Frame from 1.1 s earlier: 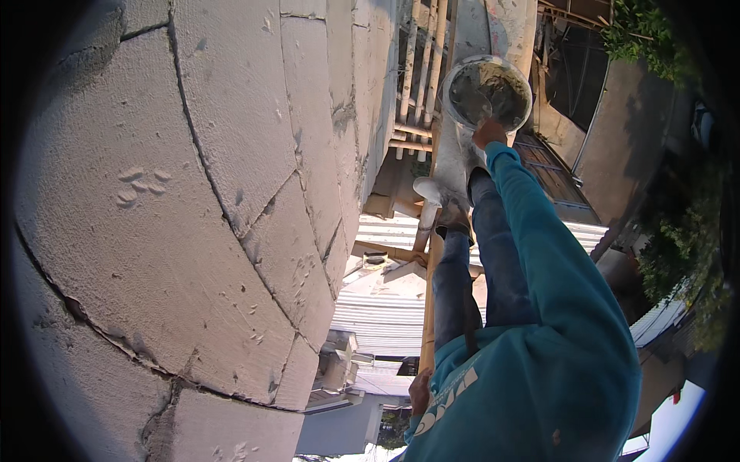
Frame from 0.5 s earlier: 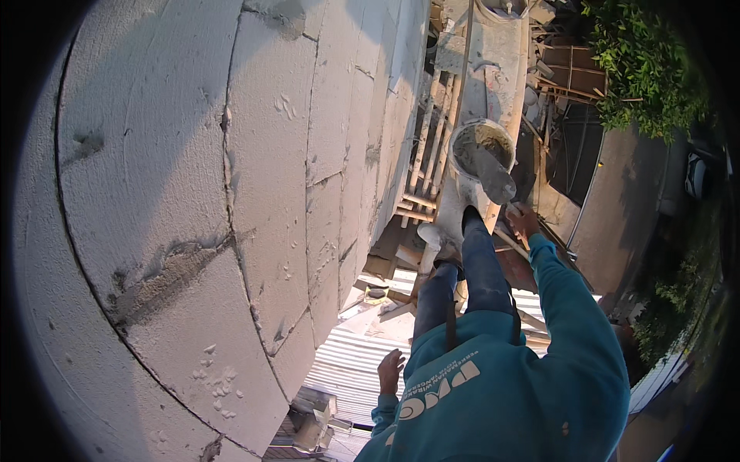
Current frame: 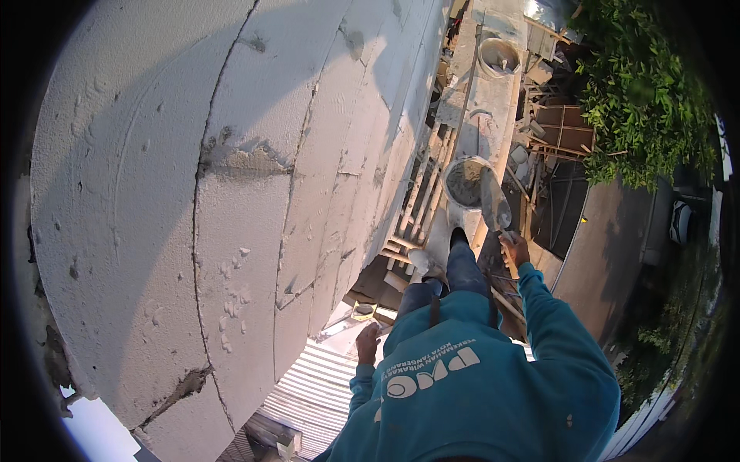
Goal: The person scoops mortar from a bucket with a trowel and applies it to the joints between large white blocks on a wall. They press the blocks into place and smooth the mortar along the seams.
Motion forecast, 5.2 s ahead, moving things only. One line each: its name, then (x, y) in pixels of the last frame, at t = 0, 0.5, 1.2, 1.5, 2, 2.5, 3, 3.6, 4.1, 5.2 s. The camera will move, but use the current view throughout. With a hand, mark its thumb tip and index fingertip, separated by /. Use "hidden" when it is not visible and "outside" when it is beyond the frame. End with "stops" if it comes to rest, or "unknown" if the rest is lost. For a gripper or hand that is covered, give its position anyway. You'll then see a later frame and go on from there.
metal trowel with wooden handle: (496, 208) (510, 198) (92, 327) (103, 313) (112, 376) (88, 291) (181, 362) (182, 354) (146, 350) (69, 113)
left hand: (375, 327)/(377, 323) (371, 304)/(374, 302) (383, 296)/(381, 295) (403, 306)/(401, 305) (396, 304)/(393, 305) (392, 305)/(390, 308) (386, 316)/(384, 315) (391, 330)/(393, 328) (378, 328)/(383, 323) (387, 311)/(387, 311)
right hand: (500, 238)/(500, 236) (511, 245)/(512, 237) (166, 343)/(108, 344) (128, 295)/(89, 312) (105, 360)/(85, 382) (110, 278)/(72, 288) (257, 399)/(248, 382) (253, 388)/(250, 374) (237, 401)/(216, 374) (186, 143)/(162, 58)

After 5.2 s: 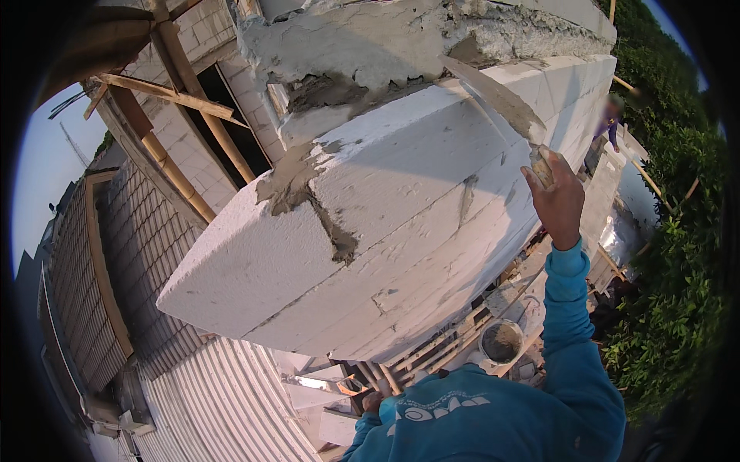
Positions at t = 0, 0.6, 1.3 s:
metal trowel with wooden handle: (509, 113) (522, 97) (504, 102)
right hand: (533, 172)/(550, 154) (554, 148)/(559, 125) (547, 160)/(546, 131)

